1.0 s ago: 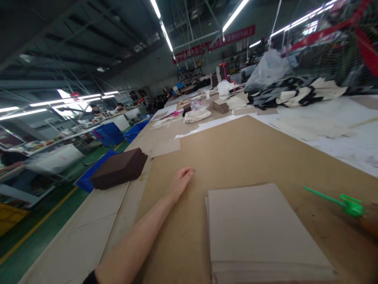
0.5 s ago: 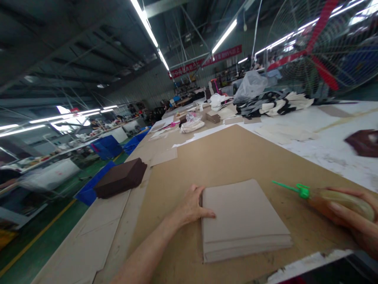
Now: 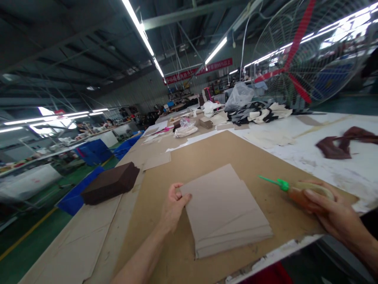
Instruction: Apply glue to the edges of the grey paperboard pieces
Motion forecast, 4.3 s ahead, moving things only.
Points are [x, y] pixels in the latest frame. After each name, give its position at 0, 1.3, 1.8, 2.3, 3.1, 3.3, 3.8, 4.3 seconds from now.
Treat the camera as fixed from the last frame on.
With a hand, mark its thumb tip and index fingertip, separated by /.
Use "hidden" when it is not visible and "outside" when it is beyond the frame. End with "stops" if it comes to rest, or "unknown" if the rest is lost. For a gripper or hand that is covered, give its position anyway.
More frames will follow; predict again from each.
glue bottle with green nozzle: hidden [260, 212] [243, 218] [226, 220] [222, 230] [225, 237] [219, 211] [208, 196]
grey paperboard sheet: [217, 197] [219, 207] [228, 228] [226, 213] [224, 213] [225, 213] [232, 217] [230, 216]
left hand: [192, 194]/[184, 187] [217, 227]/[228, 230] [228, 246]/[241, 250] [228, 237]/[234, 236] [232, 238]/[235, 236] [232, 237]/[237, 236] [228, 238]/[233, 240] [227, 238]/[232, 240]

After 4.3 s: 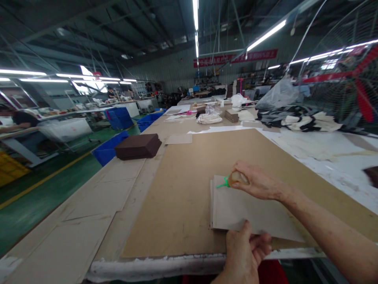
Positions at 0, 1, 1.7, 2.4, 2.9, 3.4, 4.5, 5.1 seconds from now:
glue bottle with green nozzle: [236, 180] [235, 172] [264, 173] [259, 172] [259, 171] [251, 171] [276, 175] [273, 174]
right hand: [234, 185]/[234, 179] [234, 178]/[234, 169] [263, 180]/[262, 170] [256, 180]/[256, 171] [256, 179]/[255, 170] [248, 180]/[246, 170] [273, 182]/[271, 173] [269, 182]/[267, 173]

